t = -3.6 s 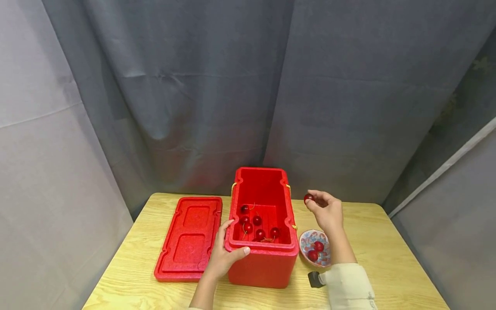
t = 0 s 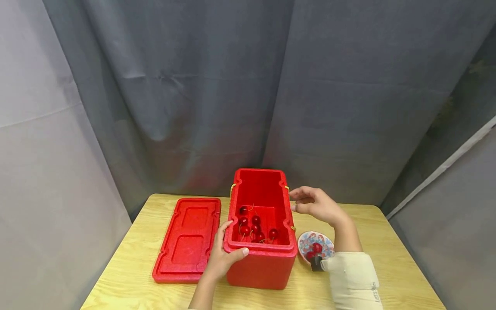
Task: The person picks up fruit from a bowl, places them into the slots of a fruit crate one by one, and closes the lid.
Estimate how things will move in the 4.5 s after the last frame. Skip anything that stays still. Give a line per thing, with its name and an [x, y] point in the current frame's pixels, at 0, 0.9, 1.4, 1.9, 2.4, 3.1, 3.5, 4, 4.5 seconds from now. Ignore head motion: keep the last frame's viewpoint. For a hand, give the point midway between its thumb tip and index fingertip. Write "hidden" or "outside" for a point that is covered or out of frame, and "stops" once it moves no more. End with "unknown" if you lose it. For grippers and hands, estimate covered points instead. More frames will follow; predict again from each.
red cherry: [317, 247] [317, 247] [317, 247] [317, 247] [312, 248] [306, 249] [307, 248] [311, 245] [314, 242]
right hand: [297, 201] [317, 227] [319, 240] [317, 243] [312, 242] [310, 245] [309, 246] [316, 243] [319, 238]

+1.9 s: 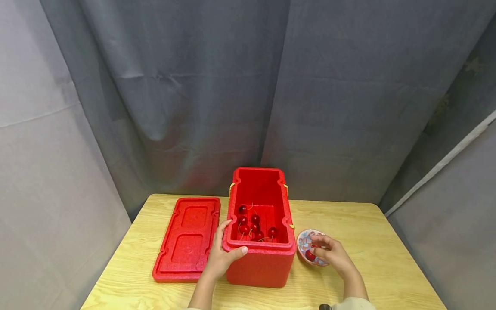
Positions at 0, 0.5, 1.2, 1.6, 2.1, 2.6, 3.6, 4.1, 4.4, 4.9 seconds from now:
red cherry: [316, 245] [311, 246] [305, 247] [305, 247] [310, 244] [313, 240] [309, 214] [302, 198] [293, 188] [276, 181]
right hand: [316, 241] [311, 240] [309, 244] [308, 244] [315, 241] [318, 237] [313, 212] [307, 196] [298, 188] [281, 182]

